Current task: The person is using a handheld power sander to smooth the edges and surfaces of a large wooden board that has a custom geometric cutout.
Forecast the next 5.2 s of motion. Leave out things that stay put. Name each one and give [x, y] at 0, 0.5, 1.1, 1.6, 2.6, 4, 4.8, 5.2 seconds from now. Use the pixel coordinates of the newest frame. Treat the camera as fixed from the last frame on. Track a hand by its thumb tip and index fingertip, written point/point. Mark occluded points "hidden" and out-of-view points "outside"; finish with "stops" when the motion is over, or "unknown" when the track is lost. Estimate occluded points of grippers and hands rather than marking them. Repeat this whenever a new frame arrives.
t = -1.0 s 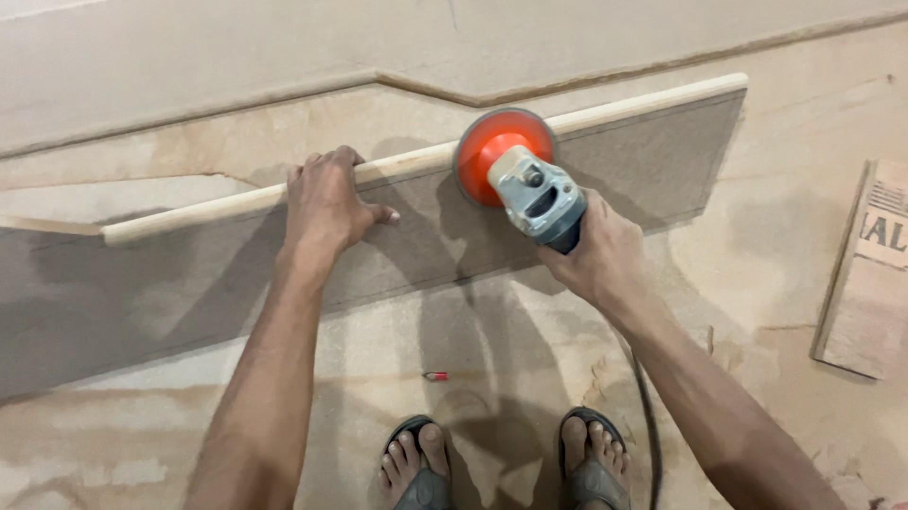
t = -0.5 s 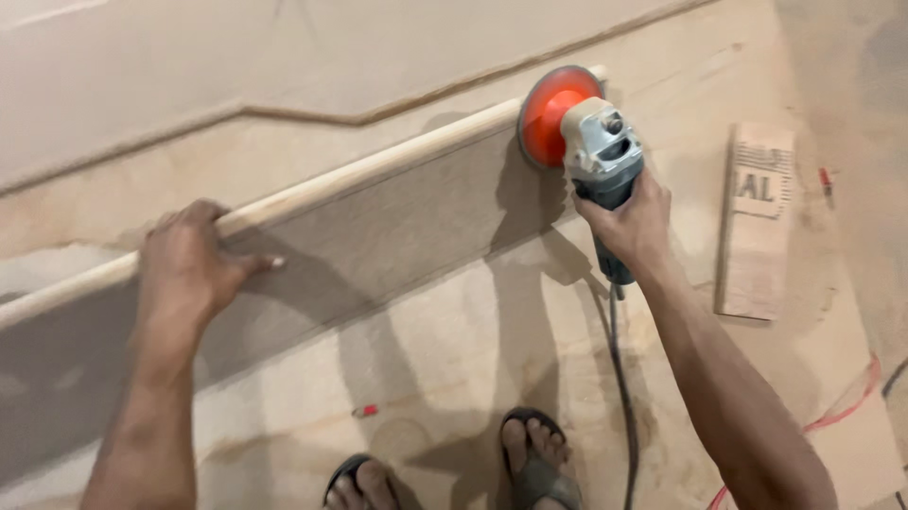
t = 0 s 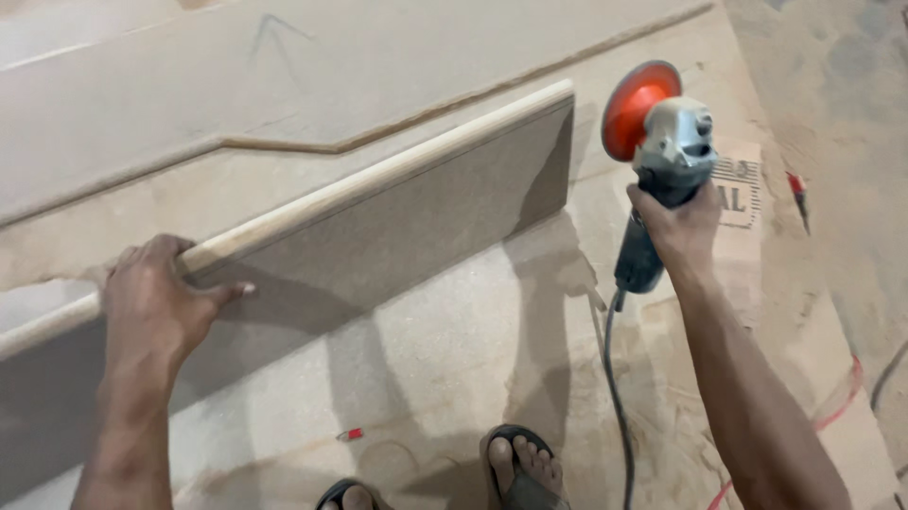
power sander with orange disc: [667, 159] [473, 213] [573, 159] [636, 147] [673, 191] [558, 175] [458, 227] [421, 230]
long wooden board with rounded edge: [234, 312] [232, 302] [226, 310] [222, 318] [244, 290] [261, 282] [260, 279] [253, 281]
left hand: [250, 298]/[195, 261] [258, 280]/[199, 237] [238, 298]/[184, 267] [238, 302]/[183, 277] [265, 281]/[208, 246] [285, 273]/[229, 243] [286, 264]/[235, 237] [279, 270]/[227, 243]
right hand: [634, 188]/[661, 168] [479, 266]/[510, 219] [565, 206]/[593, 170] [606, 186]/[624, 167] [644, 210]/[660, 186] [544, 228]/[579, 185] [461, 284]/[493, 243] [437, 288]/[468, 235]

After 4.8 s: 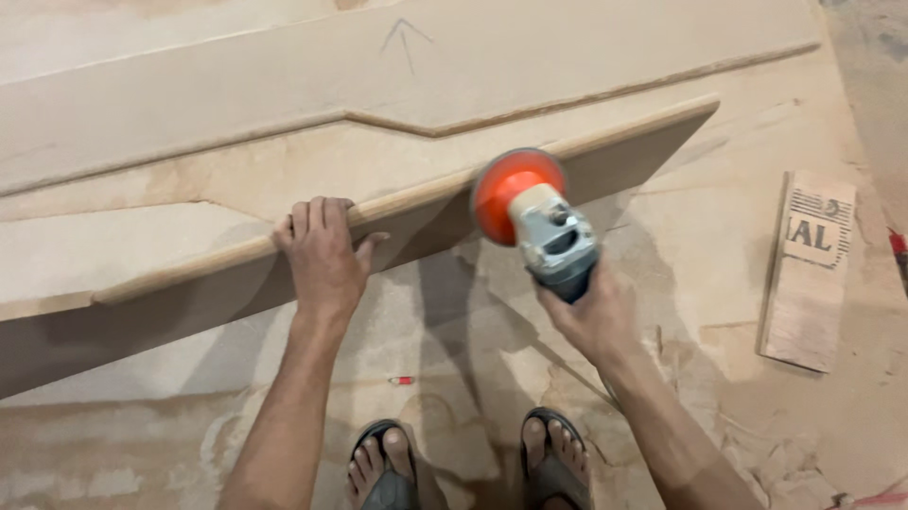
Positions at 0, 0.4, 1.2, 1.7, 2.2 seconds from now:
power sander with orange disc: [545, 229] [513, 226] [698, 185] [468, 220] [540, 185]
long wooden board with rounded edge: [362, 246] [357, 247] [316, 246] [312, 246] [303, 245]
left hand: [384, 237]/[349, 206] [378, 242]/[344, 209] [336, 232]/[296, 198] [337, 227]/[296, 191] [327, 230]/[284, 189]
right hand: [540, 281]/[575, 249] [518, 281]/[555, 238] [663, 226]/[701, 201] [474, 271]/[505, 231] [535, 239]/[567, 203]

